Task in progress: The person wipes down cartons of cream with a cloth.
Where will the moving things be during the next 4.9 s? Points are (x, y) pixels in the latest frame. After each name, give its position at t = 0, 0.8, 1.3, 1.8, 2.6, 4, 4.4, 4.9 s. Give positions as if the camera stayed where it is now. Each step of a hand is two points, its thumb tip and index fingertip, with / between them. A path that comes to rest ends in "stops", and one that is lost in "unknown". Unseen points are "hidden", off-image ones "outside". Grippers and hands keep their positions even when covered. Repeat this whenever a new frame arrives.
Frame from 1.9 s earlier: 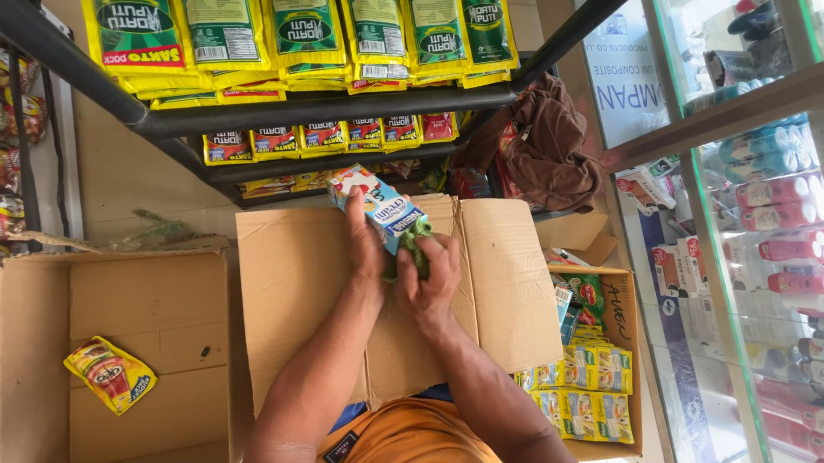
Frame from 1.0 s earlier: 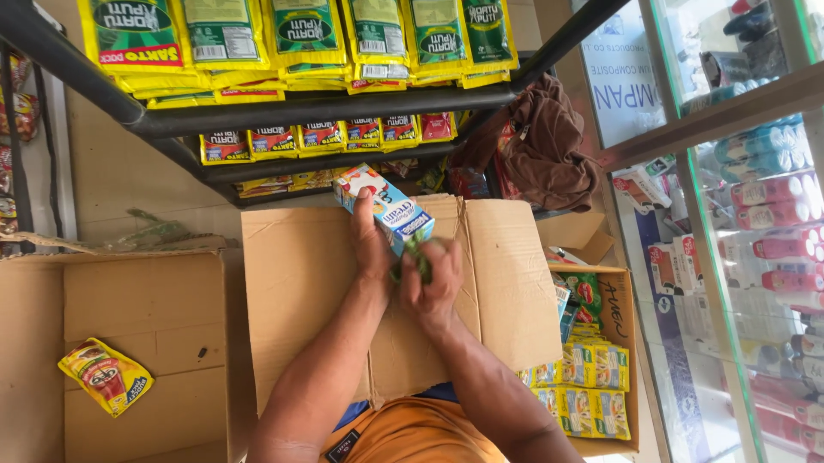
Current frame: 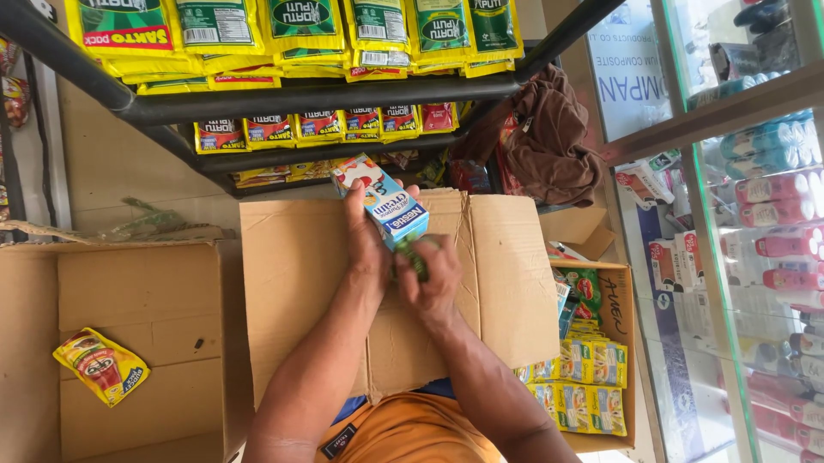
blue Nestlé cream carton: (380, 202) (410, 213) (409, 219) (424, 229) (429, 217) (440, 225) (446, 244) (443, 246)
green cloth: (412, 258) (438, 242) (434, 273) (468, 175) (426, 270) (443, 270) (476, 175) (452, 284)
left hand: (352, 185)/(392, 183) (394, 192)/(394, 158) (394, 196)/(397, 161) (409, 201)/(416, 163) (399, 193)/(427, 176) (412, 200)/(440, 202) (441, 231)/(453, 205) (435, 219)/(440, 186)
right hand: (406, 250)/(415, 242) (431, 235)/(437, 223) (429, 267)/(433, 250) (467, 166)/(464, 161) (415, 274)/(423, 254) (428, 277)/(437, 258) (477, 171)/(484, 161) (447, 287)/(455, 269)

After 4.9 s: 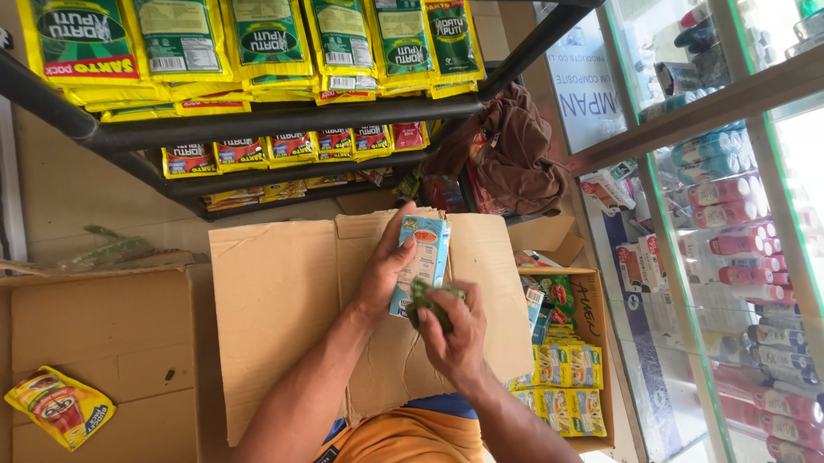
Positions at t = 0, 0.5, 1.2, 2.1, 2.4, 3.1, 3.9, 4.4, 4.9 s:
blue Nestlé cream carton: (420, 265) (409, 265) (415, 271) (425, 272) (423, 265) (427, 276) (426, 282) (419, 270) (418, 269)
green cloth: (431, 304) (427, 279) (433, 301) (456, 221) (436, 284) (457, 214) (450, 260) (454, 223) (446, 238)
left hand: (410, 239)/(413, 205) (396, 235)/(405, 205) (398, 237)/(418, 209) (405, 241)/(429, 218) (396, 236)/(425, 218) (407, 239)/(439, 242) (422, 261)/(437, 230) (401, 233)/(422, 212) (398, 234)/(417, 212)
right hand: (426, 306)/(433, 288) (428, 282)/(433, 269) (447, 289)/(444, 275) (461, 221)/(471, 208) (429, 288)/(439, 270) (454, 219)/(464, 206) (453, 259)/(457, 250) (462, 220)/(470, 207) (453, 234)/(451, 222)

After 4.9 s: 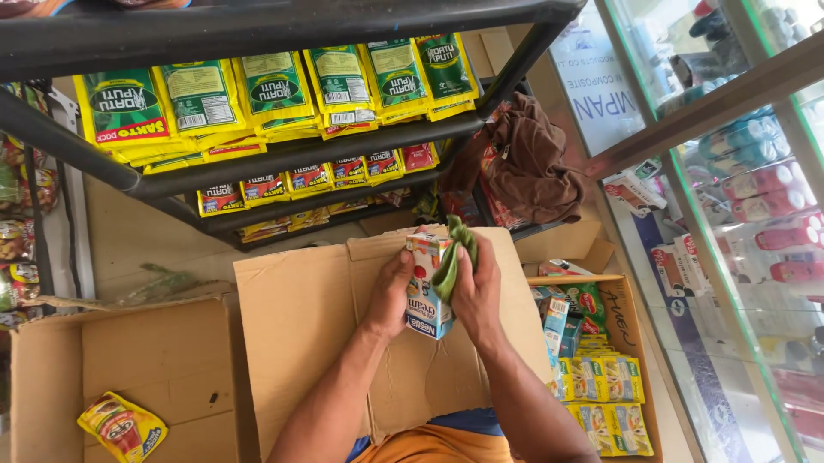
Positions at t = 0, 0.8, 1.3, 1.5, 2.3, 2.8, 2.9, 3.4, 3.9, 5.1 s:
blue Nestlé cream carton: (429, 286) (421, 290) (395, 274) (404, 276) (406, 273) (407, 270) (412, 273) (411, 271) (404, 272) (404, 278)
green cloth: (455, 255) (435, 231) (415, 295) (413, 233) (426, 254) (419, 273) (423, 234) (436, 337) (420, 325) (427, 302)
left hand: (407, 253)/(427, 231) (416, 278)/(422, 237) (377, 246)/(381, 210) (378, 247)/(394, 216) (376, 239)/(400, 215) (376, 237)/(402, 214) (382, 240)/(407, 217) (376, 235)/(400, 217) (381, 242)/(401, 215) (383, 246)/(403, 219)
right hand: (461, 251)/(459, 239) (444, 224)/(436, 214) (416, 290)/(419, 270) (417, 224)/(425, 207) (431, 255)/(433, 245) (422, 256)/(435, 263) (428, 222)/(439, 231) (437, 319)/(448, 326) (419, 334)/(414, 303) (427, 302)/(427, 280)

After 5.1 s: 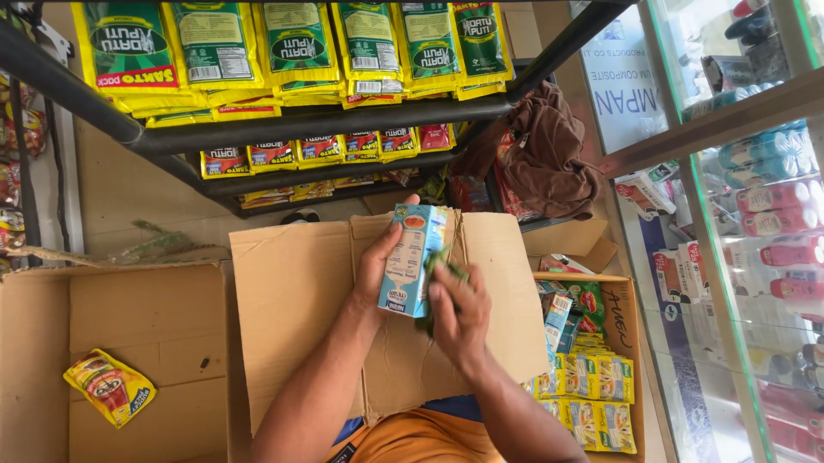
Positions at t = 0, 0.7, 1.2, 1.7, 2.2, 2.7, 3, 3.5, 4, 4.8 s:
green cloth: (436, 286) (431, 304) (439, 298) (433, 321) (436, 315) (486, 222) (426, 287) (505, 229) (412, 235) (446, 181)
left hand: (395, 225)/(416, 199) (401, 225)/(424, 202) (401, 226)/(423, 203) (388, 219)/(429, 214) (397, 229)/(417, 203) (394, 223)/(426, 202) (399, 220)/(427, 202) (392, 215)/(412, 186) (430, 238)/(439, 209) (427, 236)/(444, 223)
right hand: (437, 286)/(438, 263) (411, 317)/(416, 303) (424, 301)/(431, 291) (432, 305)/(436, 298) (433, 302)/(436, 298) (494, 201)/(503, 193) (425, 283)/(435, 266) (529, 210)/(543, 204) (429, 228)/(429, 202) (464, 178)/(466, 170)

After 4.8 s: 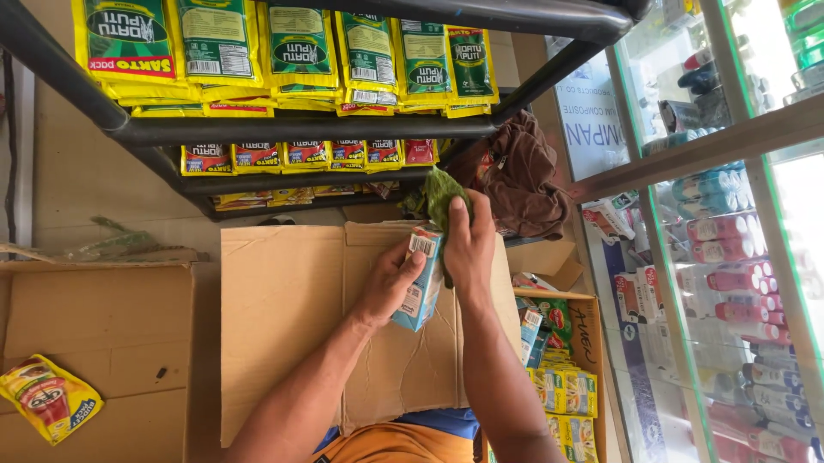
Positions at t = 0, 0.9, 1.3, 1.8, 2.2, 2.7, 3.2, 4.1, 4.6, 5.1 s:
blue Nestlé cream carton: (420, 278) (447, 287) (461, 298) (391, 249) (379, 248) (370, 247) (384, 243) (385, 244) (396, 256) (398, 259)
green cloth: (440, 202) (445, 264) (459, 222) (423, 321) (424, 286) (414, 265) (420, 211) (410, 232) (426, 204) (427, 230)
left hand: (421, 255)/(436, 243) (468, 322)/(460, 277) (471, 337)/(473, 266) (346, 230)/(416, 215) (363, 231)/(396, 222) (357, 231)/(376, 219) (356, 223)/(376, 211) (366, 210)/(377, 192) (382, 218)/(397, 200) (383, 219)/(399, 203)
right hand: (458, 200)/(460, 192) (448, 255)/(451, 241) (463, 213)/(465, 207) (438, 314)/(441, 293) (418, 281)/(435, 278) (422, 262)/(432, 263) (434, 196)/(441, 179) (407, 243)/(409, 220) (418, 212)/(428, 186) (414, 242)/(416, 226)

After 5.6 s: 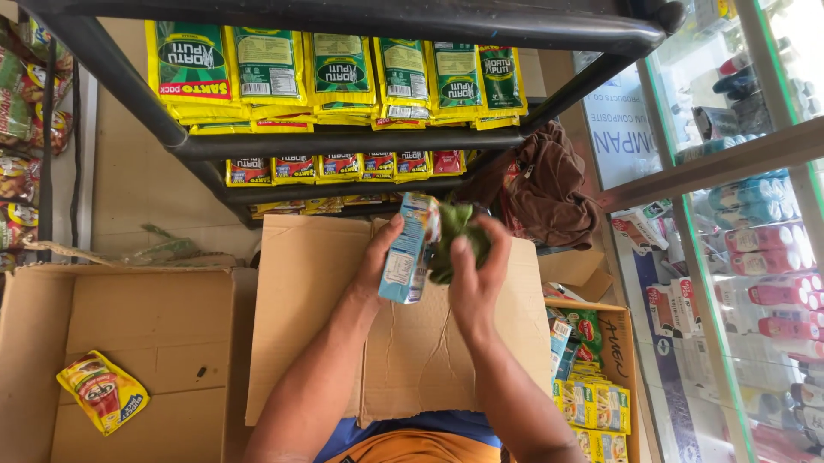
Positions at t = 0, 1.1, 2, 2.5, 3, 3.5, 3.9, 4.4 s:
blue Nestlé cream carton: (408, 250) (414, 252) (425, 264) (422, 254) (430, 270) (435, 264) (445, 274) (441, 267)
green cloth: (456, 239) (420, 250) (464, 224) (430, 301) (456, 234) (455, 291) (472, 253) (439, 327)
left hand: (397, 217)/(431, 210) (406, 222)/(432, 213) (419, 232)/(443, 217) (402, 218)/(417, 196) (429, 239)/(439, 205) (428, 238)/(429, 204) (423, 238)/(439, 213) (415, 232)/(433, 209)
right hand: (462, 242)/(480, 221) (435, 240)/(443, 207) (473, 200)/(498, 168) (437, 310)/(448, 266) (483, 215)/(487, 185) (462, 277)/(467, 238) (495, 231)/(471, 206) (472, 275)/(456, 255)

